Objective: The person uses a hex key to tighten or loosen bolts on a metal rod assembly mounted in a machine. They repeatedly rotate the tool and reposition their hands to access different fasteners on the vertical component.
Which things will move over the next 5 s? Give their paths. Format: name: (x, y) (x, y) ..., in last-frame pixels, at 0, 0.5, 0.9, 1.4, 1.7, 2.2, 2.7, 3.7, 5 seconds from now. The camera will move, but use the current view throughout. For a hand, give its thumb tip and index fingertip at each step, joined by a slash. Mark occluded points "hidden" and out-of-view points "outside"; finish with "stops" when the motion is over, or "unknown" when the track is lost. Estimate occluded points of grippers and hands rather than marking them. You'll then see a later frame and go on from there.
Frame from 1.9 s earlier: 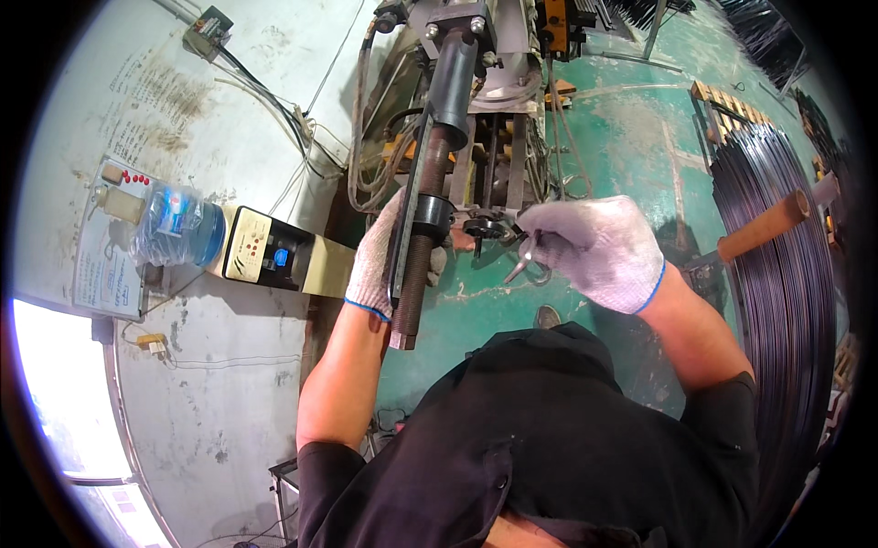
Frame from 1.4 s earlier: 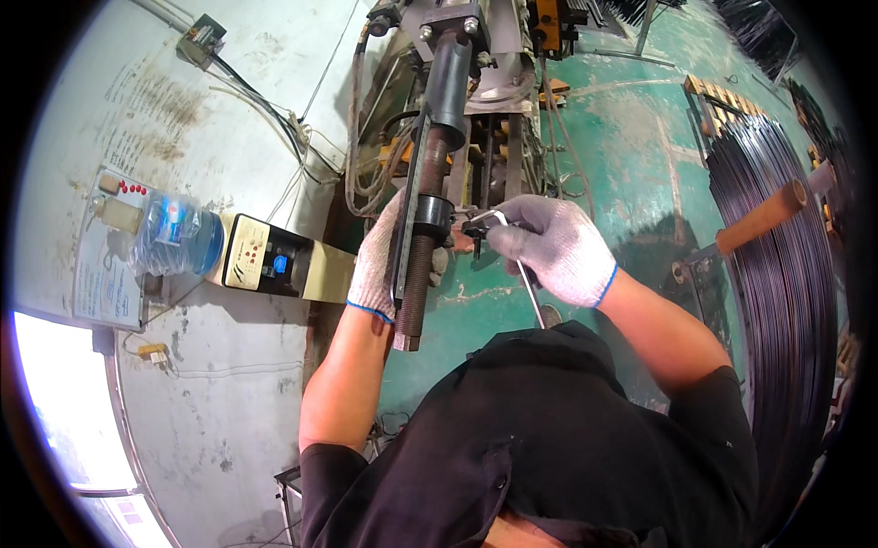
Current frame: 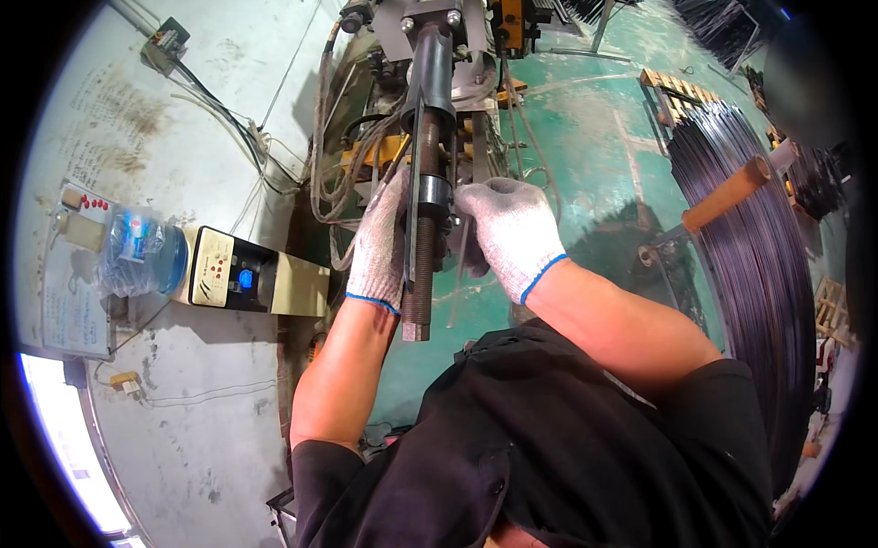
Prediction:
silver L-shaped hex key: (462, 249) (456, 263) (468, 257) (474, 254) (476, 253) (489, 234) (467, 175) (445, 135) (453, 139)
left hand: (397, 169)/(428, 182) (402, 172)/(430, 172) (396, 176)/(430, 182) (389, 172)/(434, 200) (386, 173)/(432, 200) (385, 176)/(431, 198) (378, 179)/(419, 199) (392, 187)/(431, 201) (392, 175)/(416, 179)
right hand: (463, 193)/(461, 213) (451, 218)/(469, 231) (454, 258)/(463, 213) (469, 262)/(472, 229) (477, 259)/(470, 222) (496, 242)/(477, 218) (498, 199)/(475, 184) (428, 61)/(448, 32) (440, 162)/(450, 152)

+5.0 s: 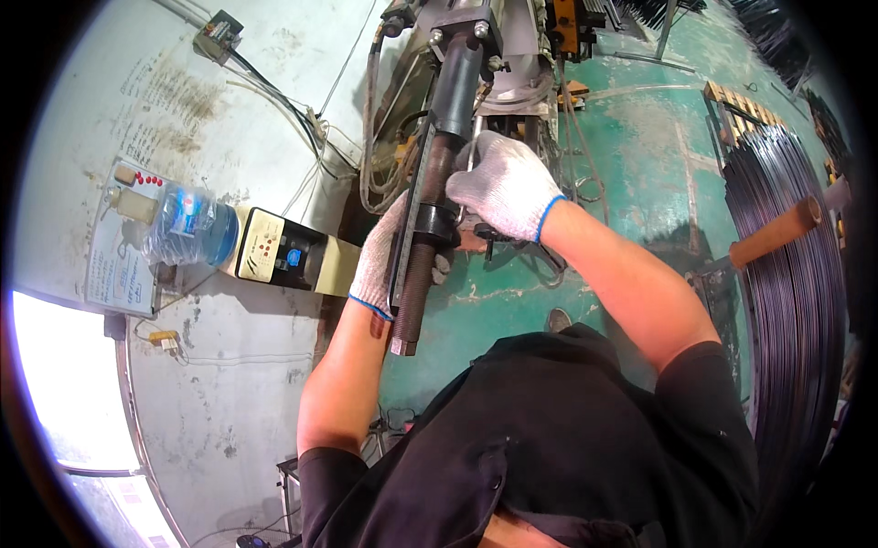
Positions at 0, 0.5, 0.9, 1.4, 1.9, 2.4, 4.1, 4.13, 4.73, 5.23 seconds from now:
silver L-shaped hex key: (471, 162) (444, 164) (439, 157) (442, 163) (445, 161) (449, 160) (506, 260) (503, 264) (483, 282) (470, 286)
right hand: (453, 185)/(469, 173) (477, 184)/(461, 173) (482, 217)/(472, 207) (476, 216)/(467, 193) (485, 237)/(473, 217) (482, 240)/(479, 219) (490, 215)/(490, 234) (489, 215)/(488, 236) (477, 225)/(480, 257) (465, 243)/(470, 242)

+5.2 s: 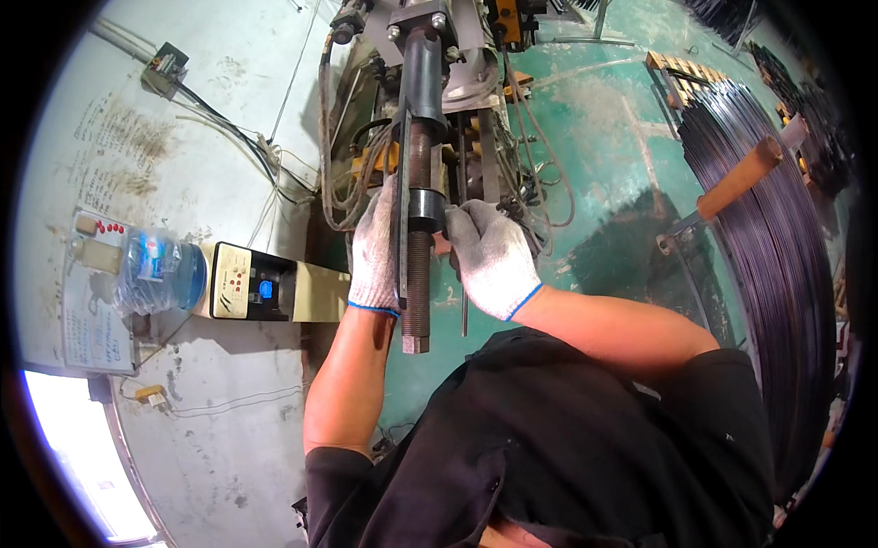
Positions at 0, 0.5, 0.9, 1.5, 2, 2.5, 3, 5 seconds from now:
silver L-shaped hex key: (464, 274) (465, 254) (458, 195) (465, 171) (460, 163) (388, 164) (394, 170) (462, 149)
left hand: (394, 184)/(415, 193) (411, 208)/(407, 191) (370, 194)/(391, 190) (386, 188)/(423, 197) (392, 193)/(410, 193) (417, 210)/(406, 194) (378, 193)/(404, 192) (414, 207)/(420, 200)
right hand: (452, 231)/(456, 230) (465, 256)/(448, 220) (465, 224)/(463, 210) (487, 149)/(490, 112) (450, 171)/(459, 173) (425, 191)/(425, 177) (397, 180)/(393, 163) (449, 66)/(465, 71)

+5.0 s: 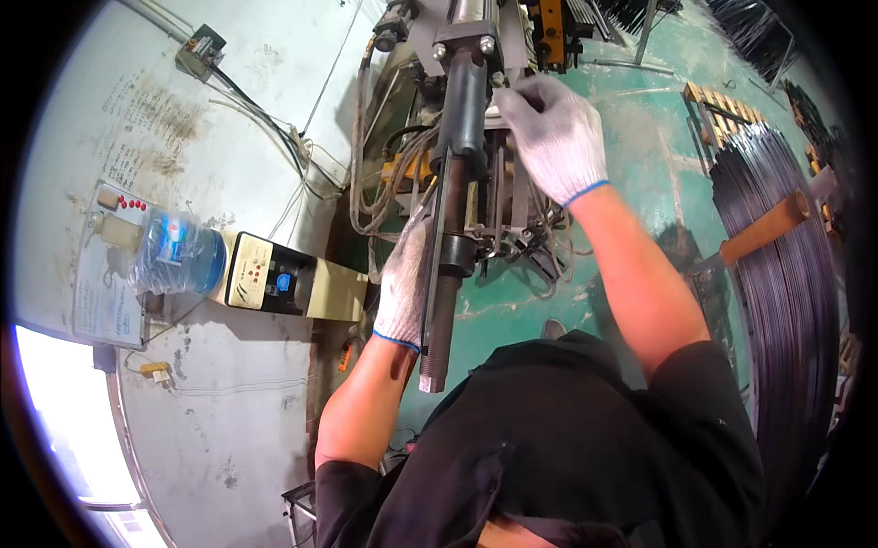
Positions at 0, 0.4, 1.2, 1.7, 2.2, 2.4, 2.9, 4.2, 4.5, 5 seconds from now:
silver L-shaped hex key: (501, 185) (496, 190) (482, 313) (498, 296) (510, 214) (509, 221) (453, 180) (464, 296) (500, 291) (511, 225)
left hand: (444, 237)/(451, 227) (442, 224)/(453, 215) (457, 242)/(447, 216) (438, 219)/(452, 210) (428, 214)/(443, 215) (420, 212)/(439, 212) (428, 218)/(444, 214) (450, 229)/(445, 201) (446, 228)/(442, 208) (428, 216)/(440, 211)
right hand: (499, 96)/(514, 101) (483, 140)/(498, 149) (472, 345)/(500, 330) (485, 349)/(488, 326) (507, 191)/(532, 186) (520, 201)/(514, 210) (461, 200)/(461, 183) (441, 306)/(460, 288) (499, 322)/(496, 290) (532, 210)/(547, 196)

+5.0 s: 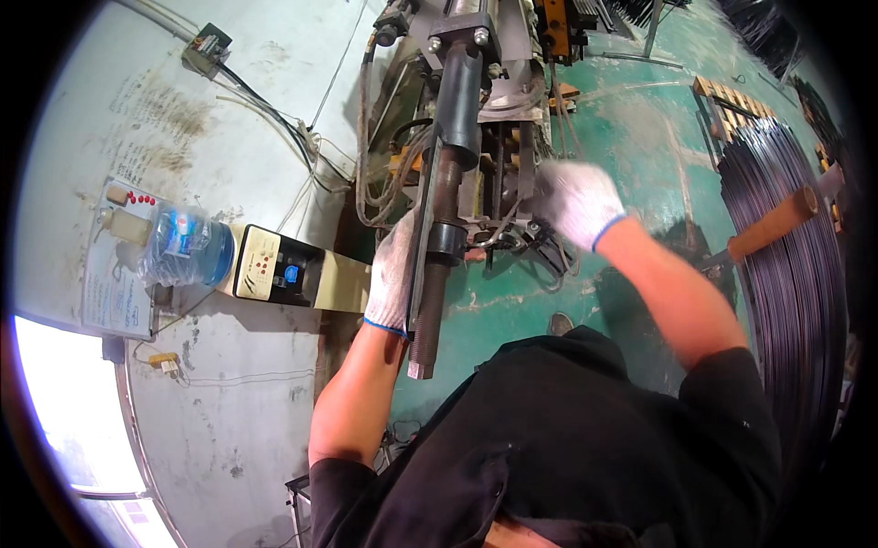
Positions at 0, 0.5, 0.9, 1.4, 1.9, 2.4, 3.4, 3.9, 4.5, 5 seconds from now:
silver L-shaped hex key: (509, 218) (496, 189) (446, 173) (444, 170) (481, 294) (440, 288) (431, 273) (429, 290) (438, 286) (487, 292)
left hand: (423, 209)/(437, 205) (437, 221)/(442, 219) (440, 213)/(445, 213) (452, 223)/(443, 215) (420, 213)/(427, 213) (397, 209)/(437, 209) (393, 207)/(444, 201) (434, 227)/(426, 203) (451, 240)/(446, 205) (415, 212)/(437, 212)
right hand: (529, 203)/(545, 189) (473, 208)/(476, 200) (462, 207)/(455, 195) (441, 193)/(425, 176) (468, 375)/(471, 332) (427, 281)/(445, 282) (383, 304)/(444, 280) (416, 342)/(438, 292) (392, 341)/(429, 292) (499, 348)/(487, 310)

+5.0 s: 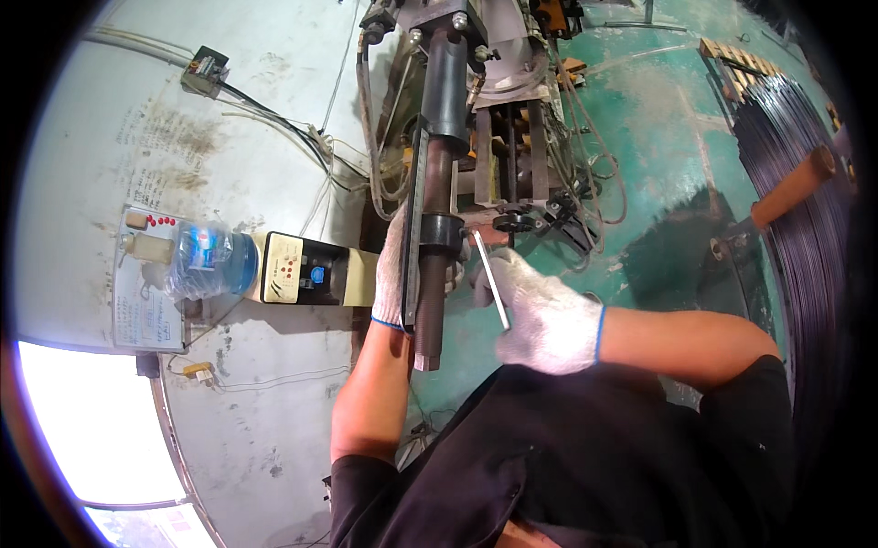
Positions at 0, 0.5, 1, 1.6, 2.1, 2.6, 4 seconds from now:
silver L-shaped hex key: (491, 279) (488, 206) (480, 177) (418, 173) (404, 263) (397, 286) (507, 222)
left hand: (413, 207)/(436, 204) (393, 219)/(431, 223) (407, 216)/(437, 222) (465, 225)/(445, 202) (414, 198)/(443, 190) (440, 216)/(436, 187) (440, 213)/(440, 201)
right hand: (508, 336)/(493, 298) (527, 164)/(528, 160) (483, 174)/(498, 180) (446, 195)/(443, 174) (437, 286)/(430, 263) (375, 308)/(375, 276) (536, 224)/(532, 212)

